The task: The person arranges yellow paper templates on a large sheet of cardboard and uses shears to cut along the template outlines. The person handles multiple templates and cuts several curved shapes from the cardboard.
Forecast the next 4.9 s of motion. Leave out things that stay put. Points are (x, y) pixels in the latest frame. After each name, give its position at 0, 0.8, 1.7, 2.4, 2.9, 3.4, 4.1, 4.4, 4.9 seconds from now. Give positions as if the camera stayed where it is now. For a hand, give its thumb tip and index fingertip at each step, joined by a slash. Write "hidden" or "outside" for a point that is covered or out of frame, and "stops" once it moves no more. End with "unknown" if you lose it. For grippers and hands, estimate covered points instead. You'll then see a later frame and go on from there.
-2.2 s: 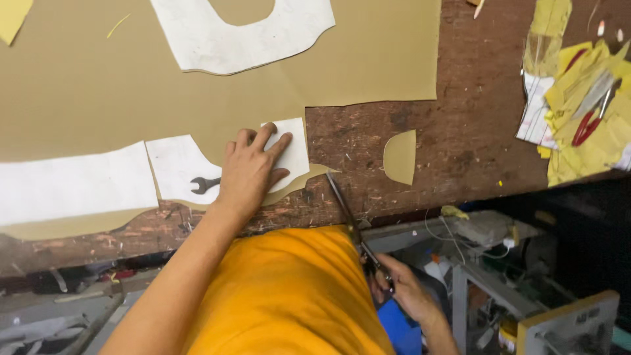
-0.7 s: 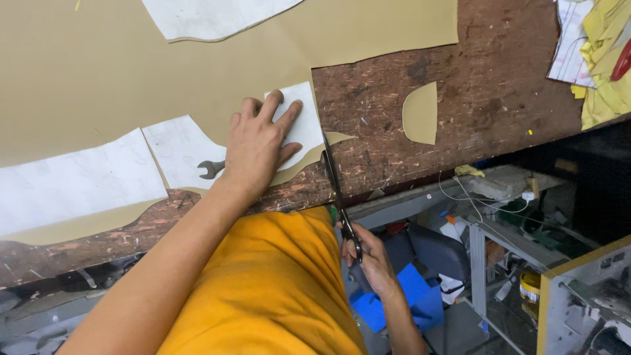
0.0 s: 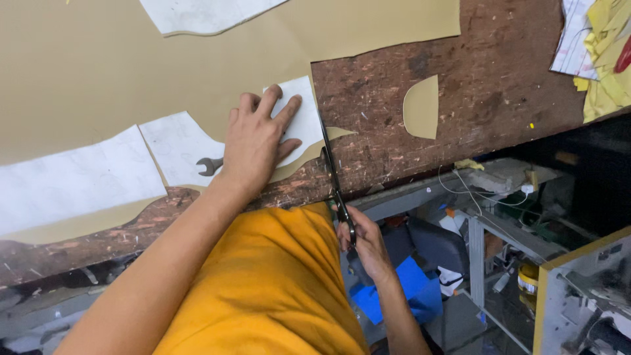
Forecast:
large black-handled shears: (336, 191) (333, 172) (335, 160) (339, 159) (372, 135) (377, 68) (376, 58) (367, 62) (359, 66)
left hand: (295, 147)/(297, 99) (294, 147)/(294, 95) (293, 147)/(290, 94) (297, 147)/(293, 94) (299, 140)/(295, 95) (313, 140)/(298, 108) (321, 146)/(301, 110) (328, 141)/(303, 107) (329, 139)/(304, 109)
right hand: (343, 229)/(335, 211) (340, 216)/(332, 200) (341, 204)/(334, 189) (346, 204)/(338, 186) (408, 171)/(389, 164) (441, 63)/(420, 70) (439, 61)/(417, 60) (427, 65)/(405, 59) (418, 67)/(396, 61)

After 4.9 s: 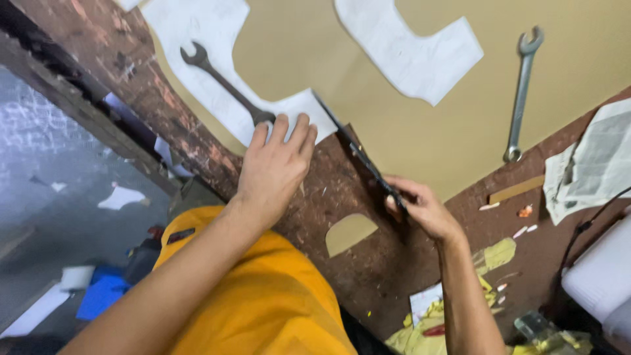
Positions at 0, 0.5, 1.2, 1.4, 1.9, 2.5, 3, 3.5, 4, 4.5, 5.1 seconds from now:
large black-handled shears: (361, 155) (365, 156) (414, 76) (412, 70) (416, 69) (405, 79) (391, 93) (375, 124) (367, 153) (344, 163) (329, 158)
left hand: (294, 162)/(309, 125) (295, 163)/(309, 125) (297, 166)/(308, 125) (300, 165)/(308, 126) (303, 162)/(307, 126) (304, 162)/(308, 126) (270, 145)/(251, 90) (274, 148)/(237, 94) (277, 152)/(232, 94) (276, 154)/(233, 94) (275, 153)/(240, 93)
right hand: (385, 201)/(379, 181) (386, 197)/(375, 183) (483, 77)/(455, 74) (483, 66)/(457, 64) (489, 64)/(461, 60) (472, 79)/(446, 72) (454, 100)/(432, 90) (425, 143)/(407, 128) (405, 188)/(393, 169) (374, 209)/(368, 189) (352, 208)/(348, 189)

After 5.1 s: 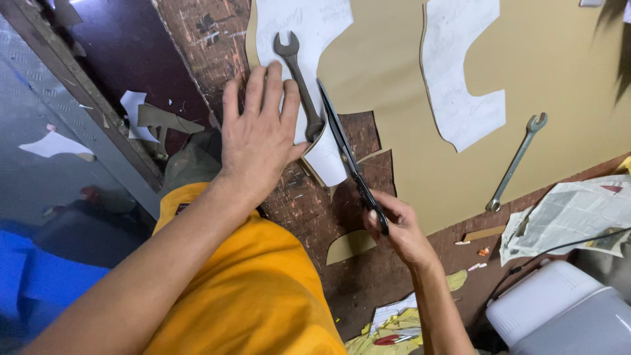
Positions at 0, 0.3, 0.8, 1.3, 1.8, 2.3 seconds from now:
large black-handled shears: (350, 161) (348, 156) (341, 159) (328, 152) (313, 148) (305, 146)
left hand: (304, 149)/(286, 81) (303, 146)/(285, 79) (278, 112)/(287, 50) (277, 89)/(312, 6) (279, 91)/outside (281, 91)/outside
right hand: (368, 214)/(360, 193) (362, 210)/(355, 190) (353, 212)/(351, 192) (335, 211)/(338, 189) (311, 207)/(316, 186) (300, 208)/(310, 184)

